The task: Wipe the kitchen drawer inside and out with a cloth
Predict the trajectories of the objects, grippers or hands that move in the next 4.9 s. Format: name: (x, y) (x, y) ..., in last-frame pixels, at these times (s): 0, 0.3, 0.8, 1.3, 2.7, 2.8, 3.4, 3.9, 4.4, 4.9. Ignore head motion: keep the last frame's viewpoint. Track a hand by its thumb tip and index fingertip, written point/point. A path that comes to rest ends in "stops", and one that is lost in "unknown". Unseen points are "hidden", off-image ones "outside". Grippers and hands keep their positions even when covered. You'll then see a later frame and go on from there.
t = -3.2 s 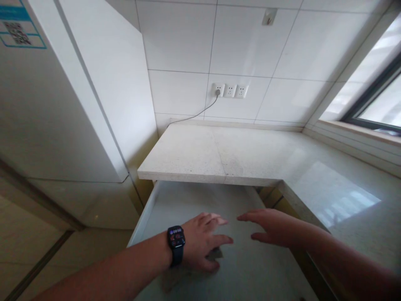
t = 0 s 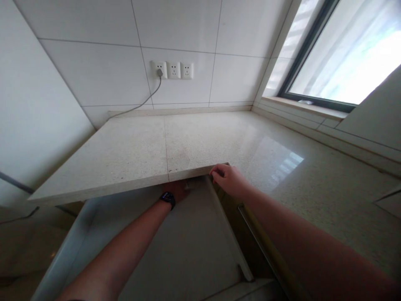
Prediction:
grey-brown patterned cloth: (189, 186) (203, 229) (181, 207) (188, 190) (192, 184) (192, 183) (200, 271) (174, 187) (182, 204) (185, 274)
left hand: (191, 190)/(189, 176) (195, 255)/(210, 225) (175, 224)/(183, 200) (191, 198)/(192, 179) unknown
right hand: (213, 174)/(210, 176) (222, 166)/(219, 168) (229, 170)/(222, 159) stops

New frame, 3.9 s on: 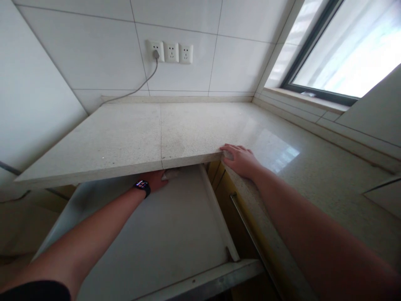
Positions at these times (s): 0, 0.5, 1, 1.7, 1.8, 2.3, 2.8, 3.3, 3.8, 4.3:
grey-brown patterned cloth: (169, 175) (176, 191) (176, 254) (185, 185) (186, 195) (208, 245) (211, 221) (200, 184) (197, 177) (198, 176)
left hand: (168, 180)/(170, 167) (168, 207)/(179, 185) (159, 286)/(186, 253) (179, 194)/(186, 179) (180, 204)/(188, 188) (203, 264)/(213, 236) (206, 210)/(215, 208) (194, 177)/(201, 171) (192, 171)/(197, 164) (194, 168)/(197, 164)

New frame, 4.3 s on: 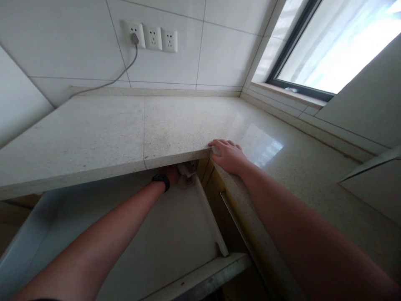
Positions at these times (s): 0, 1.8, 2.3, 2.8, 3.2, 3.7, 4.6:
grey-brown patterned cloth: (187, 174) (199, 213) (188, 180) (192, 194) (196, 207) (202, 239) (198, 230)
left hand: (182, 166)/(186, 162) (193, 210)/(201, 196) (183, 175)/(188, 166) unknown

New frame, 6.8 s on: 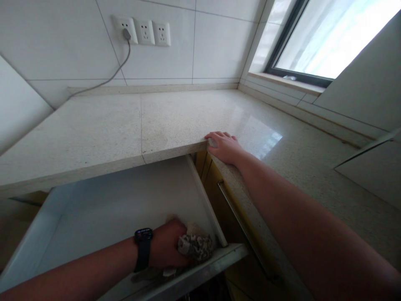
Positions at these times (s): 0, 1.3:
grey-brown patterned cloth: (195, 245) (207, 242)
left hand: (198, 259)/(200, 257) (202, 253)/(204, 241)

